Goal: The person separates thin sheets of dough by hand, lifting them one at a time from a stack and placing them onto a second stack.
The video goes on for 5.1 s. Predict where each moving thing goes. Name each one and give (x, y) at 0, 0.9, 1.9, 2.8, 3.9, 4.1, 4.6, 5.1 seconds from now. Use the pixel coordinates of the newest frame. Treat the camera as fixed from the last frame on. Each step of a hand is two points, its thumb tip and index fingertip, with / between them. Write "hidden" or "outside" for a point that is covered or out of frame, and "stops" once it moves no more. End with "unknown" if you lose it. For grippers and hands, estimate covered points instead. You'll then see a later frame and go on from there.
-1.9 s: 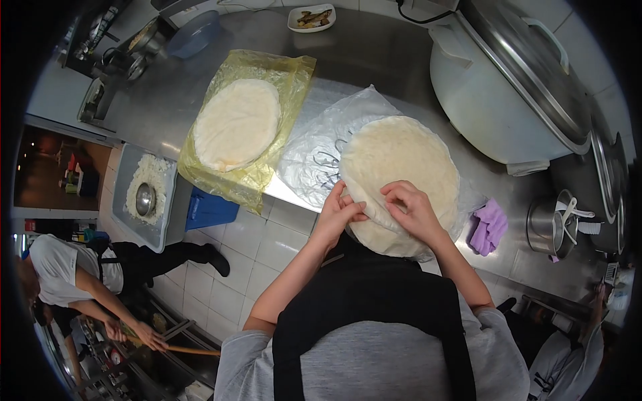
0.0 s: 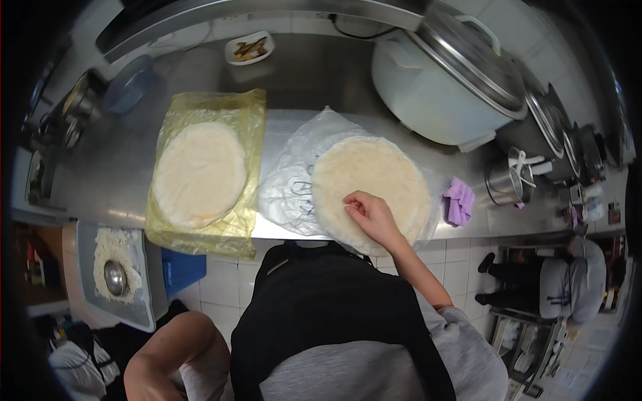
thin round dough sheet: (369, 190) (363, 193) (375, 187) (355, 163) stops
bunch of round dough sheets: (369, 192) (363, 195) (375, 189) (355, 166) stops
right hand: (349, 208)/(348, 202) (344, 220)/(335, 205) (425, 202)/(438, 188) (347, 212)/(346, 196) (353, 203)/(349, 191) (355, 207)/(353, 192) (360, 197)/(360, 195) (362, 199)/(362, 195)

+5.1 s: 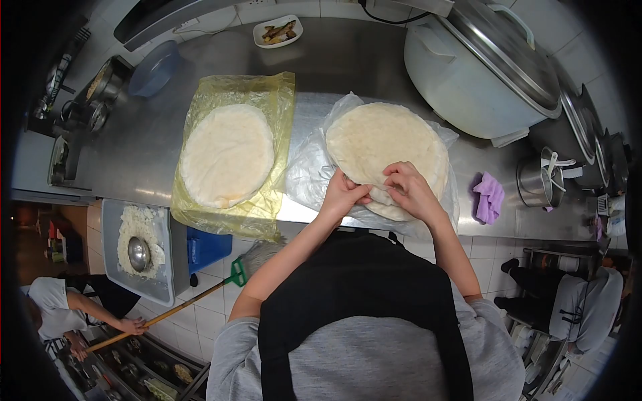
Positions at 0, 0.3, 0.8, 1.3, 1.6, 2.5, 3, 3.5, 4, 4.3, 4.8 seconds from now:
left hand: (370, 184)/(358, 167) (376, 186)/(360, 163) (371, 190)/(358, 162) (364, 186)/(351, 155) (363, 179)/(344, 147) (351, 175)/(344, 155) (344, 166)/(340, 149) (343, 164)/(342, 162) (342, 165)/(340, 158) (343, 164)/(343, 155) (340, 163)/(344, 153)
right hand: (389, 188)/(391, 184) (380, 189)/(385, 186) (388, 169)/(390, 166) (377, 171)/(372, 164) (370, 167)/(367, 162) (359, 172)/(362, 164) (356, 163)/(358, 151) (343, 158)/(339, 150) (346, 145)/(346, 138) (344, 155)/(338, 147) (344, 146)/(344, 139)

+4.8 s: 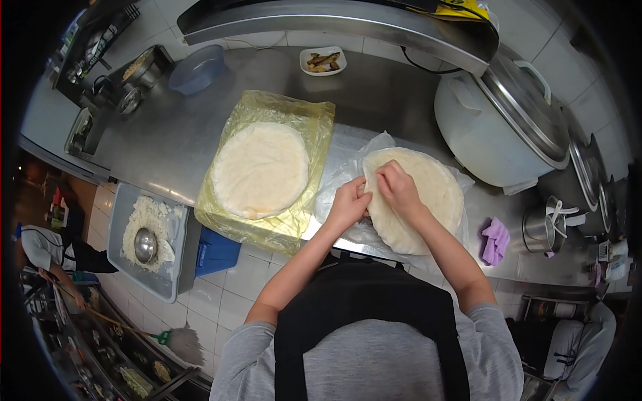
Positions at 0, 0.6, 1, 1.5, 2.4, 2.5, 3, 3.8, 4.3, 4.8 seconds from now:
left hand: (371, 195)/(374, 186) (373, 188)/(370, 165) (374, 186)/(377, 159) (383, 178)/(384, 164) (391, 211)/(391, 198) (379, 216)/(378, 205) (368, 215)/(367, 196) (367, 204)/(368, 183) (369, 198)/(373, 180) (378, 194)/(378, 178)
right hand: (377, 180)/(377, 174) (384, 180)/(387, 177) (390, 178)/(392, 174) (396, 178)/(396, 175) (393, 211)/(393, 201) (382, 215)/(380, 208) (378, 206)/(380, 204) (384, 200)/(386, 198) (387, 197)/(388, 191) (386, 190)/(388, 183)

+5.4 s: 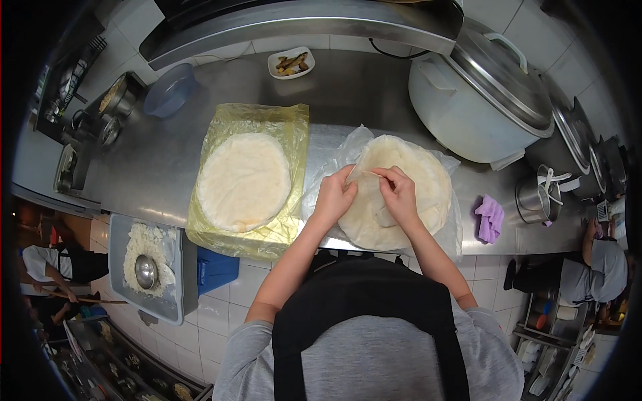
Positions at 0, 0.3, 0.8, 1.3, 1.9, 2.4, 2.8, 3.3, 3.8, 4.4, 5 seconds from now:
thin round dough sheet: (401, 183) (404, 183) (402, 183) (401, 183) (408, 181) (391, 195) (391, 194) (393, 193) stops
bunch of round dough sheets: (403, 186) (405, 186) (403, 186) (402, 186) (408, 186) (392, 196) stops
left hand: (357, 183)/(358, 166) (362, 189)/(368, 168) (365, 181)/(366, 163) (363, 180)/(366, 162) (402, 176)/(401, 154) (353, 213)/(342, 193) (347, 210)/(339, 195) (346, 204)/(341, 192) (346, 199)/(341, 185) (345, 192)/(344, 177) (352, 177)/(345, 174)
right hand: (379, 181)/(374, 172) (372, 177)/(378, 171) (377, 179)/(378, 173) (381, 175)/(382, 168) (410, 164)/(415, 147) (354, 204)/(356, 197) (355, 198)/(359, 195) (358, 193)/(360, 189) (358, 185)/(360, 181) (363, 182)/(358, 174) (364, 174)/(364, 170)

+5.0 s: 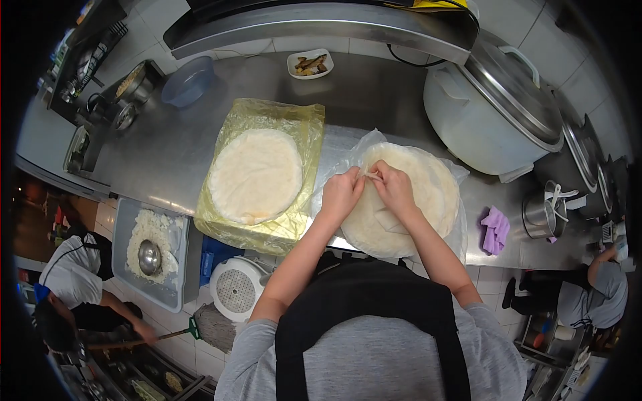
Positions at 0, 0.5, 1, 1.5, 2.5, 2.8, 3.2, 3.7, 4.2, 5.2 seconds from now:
thin round dough sheet: (404, 193) (396, 195) (421, 197) (434, 200) (480, 191) (513, 189) (441, 174) (319, 199) (231, 246) (244, 170)
left hand: (362, 178)/(356, 175) (352, 183)/(348, 179) (358, 185)/(355, 181) (362, 185)/(359, 180) (365, 183)/(358, 177) (377, 193)/(379, 177) (460, 376)/(445, 362) (273, 323)/(254, 313) (200, 218)/(200, 212) (244, 209)/(243, 203)
right hand: (374, 176)/(375, 172) (404, 177)/(405, 182) (448, 178)/(448, 184) (465, 182)/(465, 187) (521, 172)/(520, 175) (520, 161)/(519, 165) (461, 136)/(463, 139) (301, 167)/(305, 160) (241, 223)/(232, 202) (285, 180)/(279, 177)

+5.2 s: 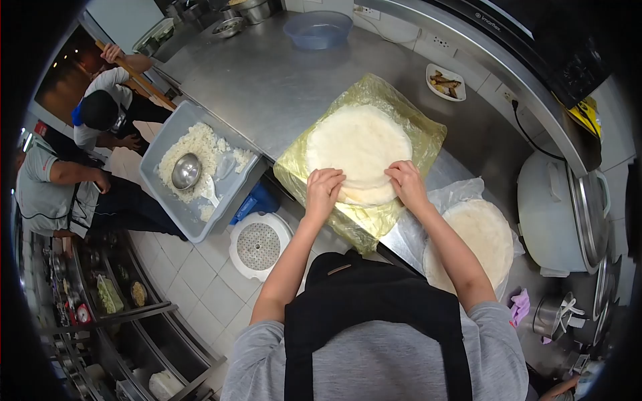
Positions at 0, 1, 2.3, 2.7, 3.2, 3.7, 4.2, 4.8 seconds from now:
bunch of round dough sheets: (471, 246) (462, 251) (485, 240) (492, 242) (478, 236) stops
left hand: (340, 183)/(342, 177) (428, 241)/(430, 221) (459, 268)/(457, 283) (490, 247)/(488, 243) (451, 253)/(455, 229) (455, 254)/(456, 229) (456, 249)/(450, 217) (453, 238)/(450, 212)
right hand: (392, 177)/(389, 172) (510, 263)/(514, 260) (512, 270)/(512, 268) (506, 286)/(514, 272) (462, 276)/(470, 264) (469, 266)/(469, 264) (464, 254)/(462, 253) (466, 247)/(470, 245)

